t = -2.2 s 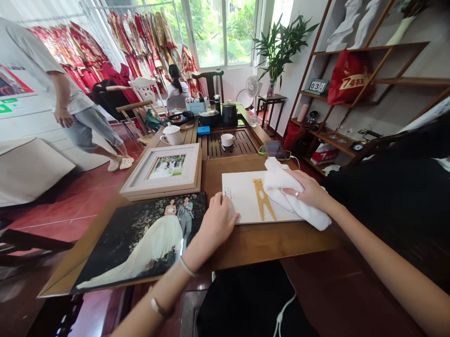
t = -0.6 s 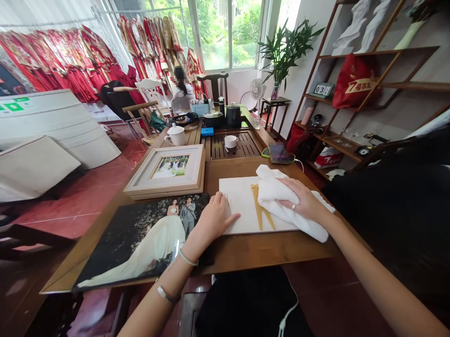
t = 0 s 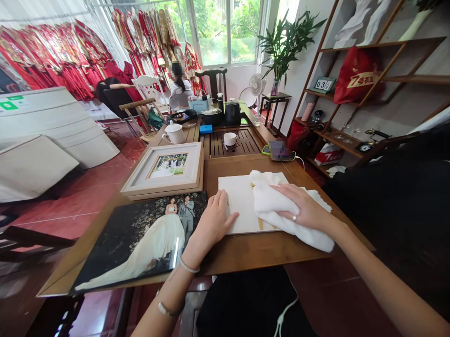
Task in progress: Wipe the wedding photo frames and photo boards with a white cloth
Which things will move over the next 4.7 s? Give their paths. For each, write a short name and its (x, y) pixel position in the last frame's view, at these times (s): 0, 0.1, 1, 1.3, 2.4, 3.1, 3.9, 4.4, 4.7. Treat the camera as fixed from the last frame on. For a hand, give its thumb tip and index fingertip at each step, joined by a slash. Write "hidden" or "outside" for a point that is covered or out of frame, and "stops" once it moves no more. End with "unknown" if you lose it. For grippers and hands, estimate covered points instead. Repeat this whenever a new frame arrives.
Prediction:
white cloth: (288, 206) (294, 212) (287, 210) (285, 193) (237, 189) (298, 206) (287, 203) (284, 188) (274, 178)
left hand: (236, 212)/(229, 194) (236, 211)/(227, 194) (235, 210)/(229, 196) (235, 211)/(229, 196) (221, 202)/(228, 202) (238, 213)/(233, 195) stops
right hand: (277, 210)/(269, 188) (284, 216)/(275, 193) (274, 215)/(268, 191) (272, 187)/(271, 170) (226, 192)/(221, 175) (291, 205)/(284, 185) (275, 205)/(268, 187) (272, 184)/(270, 170) (261, 172)/(259, 161)

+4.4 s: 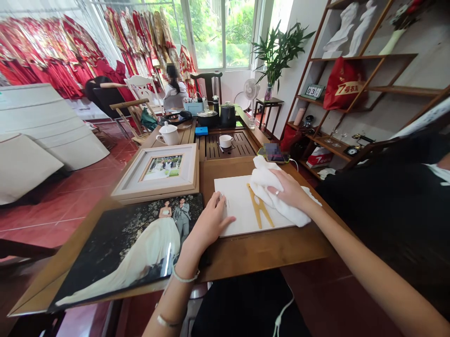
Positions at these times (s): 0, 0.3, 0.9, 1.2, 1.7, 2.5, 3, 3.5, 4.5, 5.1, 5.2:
white cloth: (280, 190) (270, 180) (278, 218) (278, 193) (259, 199) (249, 188) (261, 215) (237, 190) (292, 215) (271, 182) (268, 182)
left hand: (233, 217)/(228, 197) (234, 217)/(228, 198) (233, 217)/(228, 198) (233, 217)/(228, 198) (234, 217)/(228, 198) (233, 216)/(229, 197) (223, 208)/(232, 200) (216, 208)/(218, 185) (235, 217)/(228, 202) stops
right hand: (268, 187)/(265, 172) (258, 175)/(255, 163) (267, 220)/(258, 200) (265, 189)/(263, 174) (247, 210)/(242, 190) (234, 191)/(231, 175) (247, 227)/(239, 205) (223, 192)/(220, 174) (280, 214)/(276, 195) (257, 179)/(255, 165) (253, 180)/(250, 166)

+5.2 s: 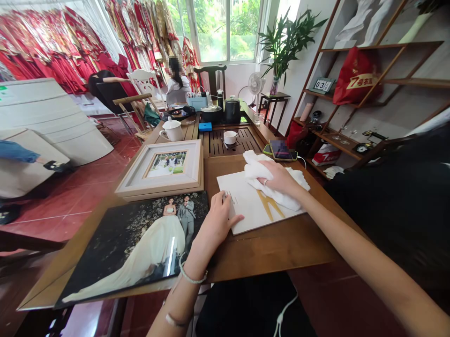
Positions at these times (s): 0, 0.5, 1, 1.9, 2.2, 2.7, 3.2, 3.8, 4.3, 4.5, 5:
white cloth: (274, 180) (296, 215) (295, 196) (278, 199) (293, 220) (277, 186) (292, 222) (276, 179) (290, 216) (289, 202) (265, 203)
left hand: (240, 216)/(234, 198) (236, 218)/(231, 200) (237, 215)/(232, 204) (232, 208)/(228, 203) (231, 208)/(227, 195) (233, 209)/(230, 195) (231, 210)/(229, 196) stops
right hand: (259, 178)/(256, 163) (287, 221)/(279, 200) (279, 194)/(276, 179) (265, 201)/(259, 184) (280, 224)/(273, 200) (264, 186)/(259, 171) (289, 236)/(273, 212) (264, 175)/(262, 163) (278, 223)/(272, 198) (274, 200)/(272, 183) (249, 218)/(245, 196)

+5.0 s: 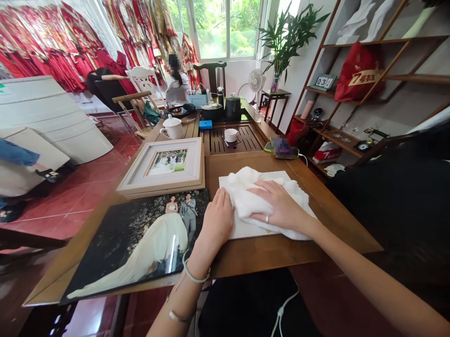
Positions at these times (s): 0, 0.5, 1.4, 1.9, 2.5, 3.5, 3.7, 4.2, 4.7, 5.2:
white cloth: (267, 200) (250, 186) (267, 224) (298, 203) (280, 175) (277, 179) (288, 193) (278, 190) (273, 201) (279, 201)
right hand: (251, 215)/(247, 194) (236, 193)/(231, 176) (251, 239)/(242, 213) (281, 197)/(283, 181) (263, 174)/(264, 160) (265, 179)/(263, 164) (274, 194)/(271, 177) (264, 193)/(263, 176) (261, 211)/(254, 192) (264, 203)/(259, 184)

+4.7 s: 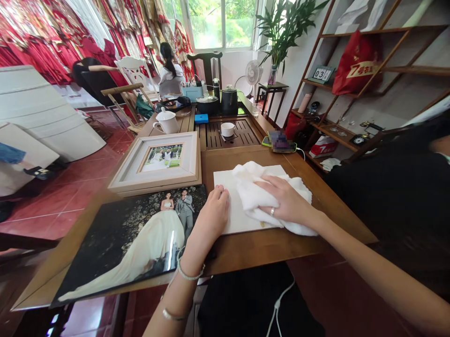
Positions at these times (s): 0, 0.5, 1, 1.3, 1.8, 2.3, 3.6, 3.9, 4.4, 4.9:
white cloth: (271, 196) (277, 195) (253, 187) (262, 208) (237, 180) (250, 200) (301, 203) (306, 208) (291, 188) (310, 216)
left hand: (226, 201)/(232, 196) (225, 201)/(232, 196) (219, 200)/(231, 192) (223, 200)/(235, 196) (216, 198)/(225, 196) (216, 200)/(224, 188) (226, 201)/(230, 192) stops
right hand: (260, 206)/(252, 187) (262, 198)/(257, 179) (241, 197)/(233, 180) (250, 223)/(239, 201) (237, 190)/(222, 177) (232, 205)/(229, 188) (288, 206)/(281, 186) (297, 210)/(285, 191) (271, 187)/(265, 167) (291, 219)/(282, 195)

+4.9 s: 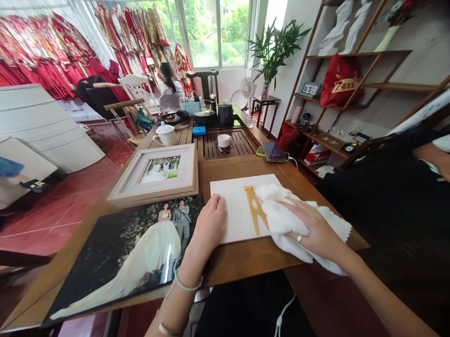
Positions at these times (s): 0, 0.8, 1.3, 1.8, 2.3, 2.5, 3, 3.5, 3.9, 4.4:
white cloth: (302, 224) (267, 201) (277, 201) (261, 197) (262, 211) (251, 195) (258, 215) (247, 200) (236, 196) (263, 230)
left hand: (222, 211)/(226, 202) (222, 210)/(226, 202) (222, 211)/(226, 202) (222, 211)/(226, 203) (222, 210)/(227, 205) (222, 211)/(226, 201) (224, 213)/(234, 207) (215, 207)/(224, 198) (218, 201)/(221, 196) (226, 200)/(230, 198)
right hand: (285, 227)/(276, 204) (252, 215)/(239, 195) (261, 204)/(256, 183) (251, 209)/(241, 191) (250, 223)/(237, 201) (237, 201)/(230, 183) (252, 233)/(235, 214) (233, 207)/(225, 191) (220, 204)/(216, 191) (255, 243)/(238, 222)

